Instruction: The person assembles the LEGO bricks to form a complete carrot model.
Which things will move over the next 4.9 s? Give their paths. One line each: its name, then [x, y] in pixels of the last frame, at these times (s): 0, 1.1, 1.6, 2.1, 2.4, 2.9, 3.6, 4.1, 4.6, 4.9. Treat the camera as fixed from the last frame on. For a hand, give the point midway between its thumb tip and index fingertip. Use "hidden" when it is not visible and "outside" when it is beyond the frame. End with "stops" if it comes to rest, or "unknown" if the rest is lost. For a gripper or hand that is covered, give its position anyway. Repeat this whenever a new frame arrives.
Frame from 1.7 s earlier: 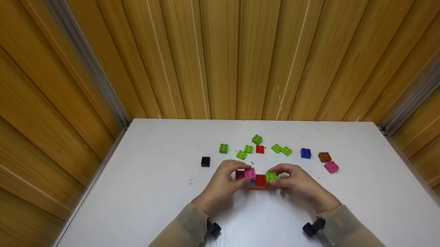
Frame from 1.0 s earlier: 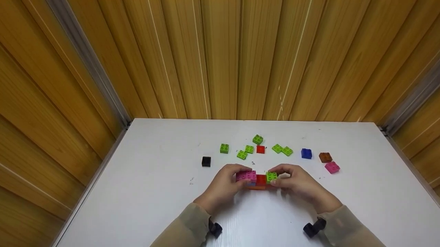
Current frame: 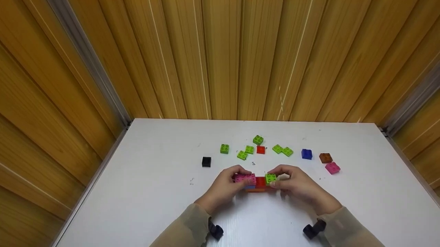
pink square LEGO brick: [333, 168] [333, 168] [333, 168] [333, 168] [333, 168] [331, 169] [328, 160] [319, 156] [298, 161] [285, 165]
right hand: [271, 181] [301, 158] [343, 150] [343, 157] [341, 162] [338, 170] [336, 160] [325, 156] [301, 162] [288, 165]

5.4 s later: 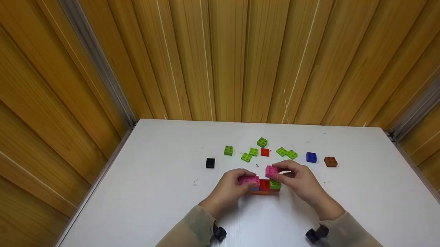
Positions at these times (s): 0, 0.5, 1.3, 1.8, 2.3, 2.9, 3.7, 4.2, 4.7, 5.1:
pink square LEGO brick: [272, 172] [265, 178] [264, 181] stops
black square LEGO brick: [210, 163] [210, 163] [210, 163] [210, 163] [210, 163] [210, 163] [210, 163] [210, 163] [215, 163] [227, 163]
left hand: [261, 183] [260, 183] [260, 183] [260, 183] [259, 183] [260, 182] [222, 160] [214, 164] [218, 165] [230, 166]
right hand: [275, 173] [269, 179] [268, 182] stops

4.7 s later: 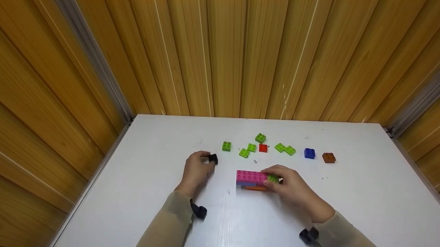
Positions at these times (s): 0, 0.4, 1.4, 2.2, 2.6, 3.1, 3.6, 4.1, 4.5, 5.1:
black square LEGO brick: [213, 158] [225, 159] [247, 171] stops
left hand: [216, 161] [228, 162] [250, 173] stops
right hand: [266, 179] [265, 179] [265, 179] [265, 180] [265, 179] [265, 179] [265, 179] [313, 143] [342, 150] [334, 157]

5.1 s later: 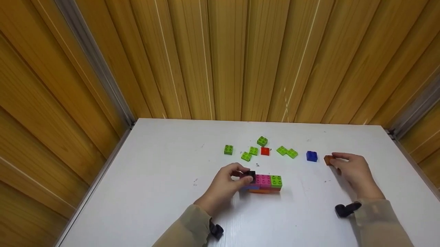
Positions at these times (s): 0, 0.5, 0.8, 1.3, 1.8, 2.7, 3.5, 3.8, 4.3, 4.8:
brown square LEGO brick: [329, 160] [328, 159] [325, 157] [308, 155] [291, 160] [273, 172] [271, 177] stops
right hand: [336, 160] [334, 158] [331, 154] [312, 154] [296, 160] [278, 172] [275, 177] stops

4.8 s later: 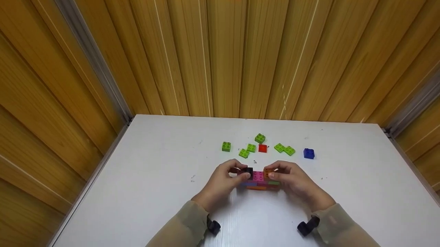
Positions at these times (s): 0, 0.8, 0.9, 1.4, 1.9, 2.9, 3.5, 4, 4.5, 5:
lime green square LEGO brick: [226, 147] [226, 147] [226, 147] [226, 147] [226, 147] [241, 146] [256, 163] [259, 169] [259, 173] [259, 173]
left hand: [253, 174] [238, 148] [232, 144] [228, 146] [228, 149] [244, 149] [259, 165] [264, 171] [263, 175] [263, 175]

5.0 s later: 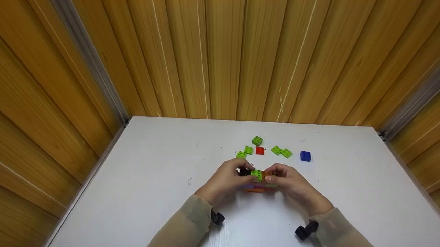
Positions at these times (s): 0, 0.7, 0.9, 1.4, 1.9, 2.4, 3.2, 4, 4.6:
blue square LEGO brick: [305, 156] [305, 156] [305, 156] [305, 156] [305, 156] [305, 156] [305, 156] [303, 158] [288, 154]
right hand: [267, 179] [268, 179] [268, 179] [268, 177] [276, 168] [275, 172] [314, 149] [309, 159] [293, 156]

